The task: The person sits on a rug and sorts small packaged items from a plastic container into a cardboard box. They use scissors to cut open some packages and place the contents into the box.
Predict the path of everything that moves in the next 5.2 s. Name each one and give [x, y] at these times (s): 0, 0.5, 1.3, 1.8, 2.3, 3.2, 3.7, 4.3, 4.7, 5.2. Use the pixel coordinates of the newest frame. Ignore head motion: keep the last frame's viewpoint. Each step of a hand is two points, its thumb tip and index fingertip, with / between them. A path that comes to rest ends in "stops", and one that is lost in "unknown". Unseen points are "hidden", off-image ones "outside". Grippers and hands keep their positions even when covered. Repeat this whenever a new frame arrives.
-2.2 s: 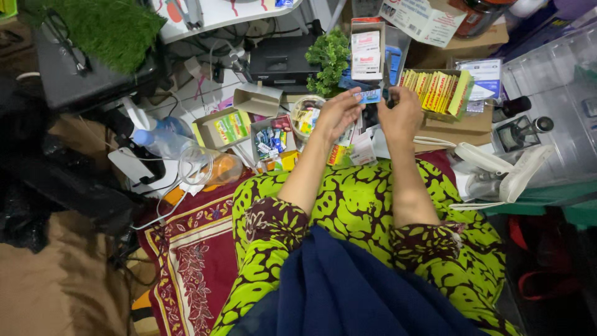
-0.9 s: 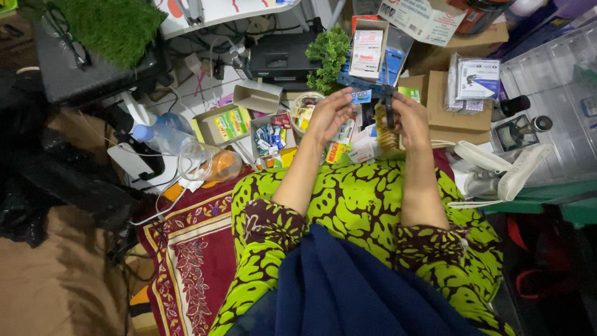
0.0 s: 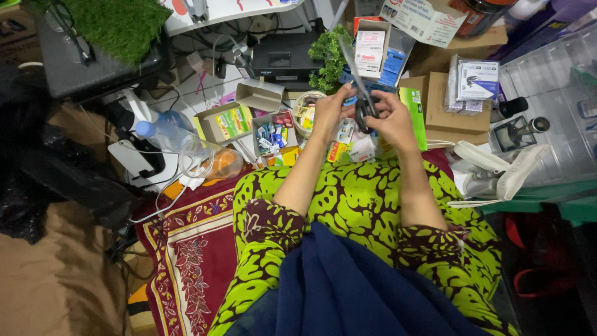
black-handled scissors: [361, 91] [350, 98] [378, 113] [380, 112] [389, 111] [458, 90] [473, 81] [470, 79] [456, 82] [379, 82]
green box of yellow packets: [409, 117] [409, 117] [407, 118] [412, 122] [429, 116] [508, 77] [515, 67] [511, 67] [512, 65] [487, 75]
left hand: [347, 90]/[354, 94] [347, 101]/[347, 99] [374, 115]/[375, 113] [377, 115]/[378, 114] [387, 114]/[387, 112] [451, 92]/[453, 90] [467, 81]/[469, 80] [464, 80]/[465, 77] [450, 81]/[453, 78] [373, 87]/[378, 83]
right hand: [366, 121]/[372, 93] [367, 116]/[373, 103] [409, 128]/[427, 112] [437, 124]/[441, 114] [458, 125]/[461, 113] [535, 98]/[544, 86] [547, 84]/[557, 71] [541, 81]/[554, 75] [532, 81]/[546, 71] [391, 100]/[404, 87]

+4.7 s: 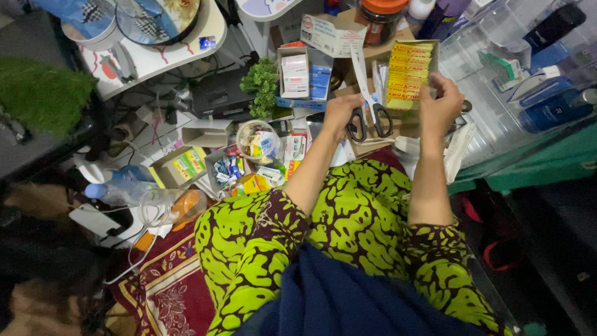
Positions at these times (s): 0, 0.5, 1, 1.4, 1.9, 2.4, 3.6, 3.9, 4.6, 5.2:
black-handled scissors: [368, 100] [298, 115] [238, 144] [238, 155] [256, 161] [251, 165] [242, 170] stops
green box of yellow packets: [411, 76] [400, 86] stops
left hand: [362, 100]/[365, 97] [296, 120]/[301, 115] [245, 152]/[245, 147] [236, 160]/[238, 155] [224, 157]/[221, 148] [218, 152]/[214, 143] [230, 155]/[227, 145] stops
right hand: [426, 88]/[433, 78] [310, 130]/[318, 117] [249, 175]/[253, 154] [249, 184]/[251, 160] [260, 181]/[256, 164] [251, 184]/[254, 175] [243, 188]/[247, 181] stops

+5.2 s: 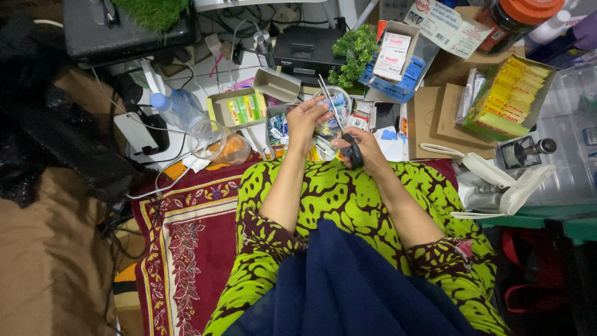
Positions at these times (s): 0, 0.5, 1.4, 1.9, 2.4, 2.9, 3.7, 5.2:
black-handled scissors: [340, 125] [340, 125] [341, 124] [374, 122] [426, 142] [426, 135] [424, 133] [422, 130]
light blue pill strip: [327, 104] [326, 104] [326, 104] [339, 111] [402, 129] [414, 136] stops
left hand: [324, 105]/[324, 98] [324, 105]/[324, 97] [326, 106]/[325, 98] [340, 114]/[340, 105] [405, 133]/[408, 126] [417, 139]/[419, 134] stops
right hand: [334, 142]/[338, 140] [334, 141]/[338, 139] [336, 141]/[340, 133] [370, 139]/[376, 126] [425, 157]/[438, 153] [432, 149]/[443, 143] [427, 144]/[446, 134] [426, 144]/[438, 140]

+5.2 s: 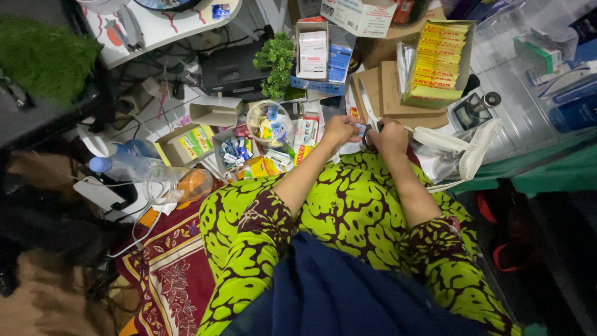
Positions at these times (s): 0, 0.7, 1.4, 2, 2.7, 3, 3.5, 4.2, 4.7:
light blue pill strip: [359, 129] [282, 122] [259, 129] [256, 131] [257, 131] [256, 132] [256, 134] hidden hidden
dark blue pill packet: hidden hidden hidden hidden hidden hidden [236, 133] [249, 132] [250, 129]
left hand: [359, 130]/[363, 124] [285, 126]/[281, 116] [227, 145]/[227, 139] [227, 144]/[226, 143] [229, 144]/[226, 142] [230, 143]/[227, 141] [231, 138]/[221, 126] [241, 135]/[232, 122] [244, 136]/[231, 119]
right hand: [370, 132]/[380, 124] [292, 121]/[290, 122] [262, 124]/[263, 122] [262, 126]/[261, 124] [264, 126]/[262, 125] [263, 126]/[262, 125] [261, 130]/[260, 129] [257, 133]/[255, 127] [257, 133]/[256, 127]

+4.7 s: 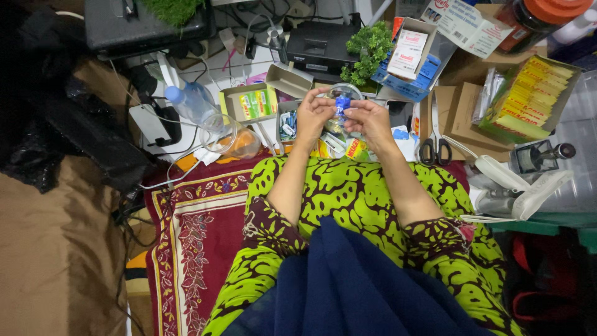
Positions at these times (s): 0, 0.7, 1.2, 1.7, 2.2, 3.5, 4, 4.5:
left hand: [334, 110]/[327, 90] [339, 112]/[333, 91] [324, 104]/[319, 91] [283, 114]/[279, 102] [287, 117]/[282, 110] [287, 112]/[290, 112] stops
right hand: [349, 111]/[348, 105] [355, 106]/[352, 106] [354, 106]/[352, 105] [335, 110]/[335, 105] [294, 125]/[292, 121] [294, 132]/[291, 126] [296, 126]/[290, 125] [297, 131]/[293, 116]

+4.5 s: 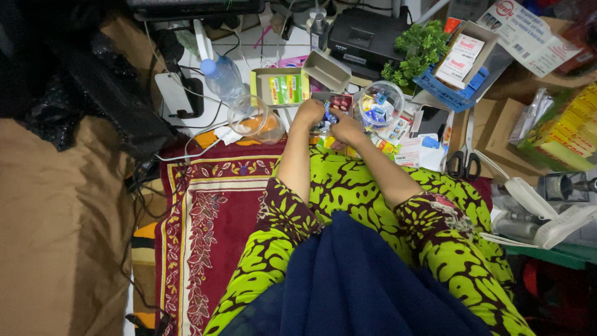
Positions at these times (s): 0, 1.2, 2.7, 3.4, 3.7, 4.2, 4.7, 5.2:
dark blue pill packet: [330, 117] [339, 105] [378, 114] [394, 107] hidden hidden hidden hidden
left hand: [323, 105]/[322, 107] [330, 100]/[330, 95] [370, 117]/[373, 109] [370, 114]/[368, 104] [357, 110]/[357, 102] [330, 111]/[328, 106] stops
right hand: [333, 127]/[331, 111] [334, 117]/[330, 114] [385, 118]/[384, 115] [403, 116]/[403, 109] [401, 116]/[403, 107] [345, 126]/[344, 120] [337, 126]/[328, 122] [337, 134]/[338, 128]

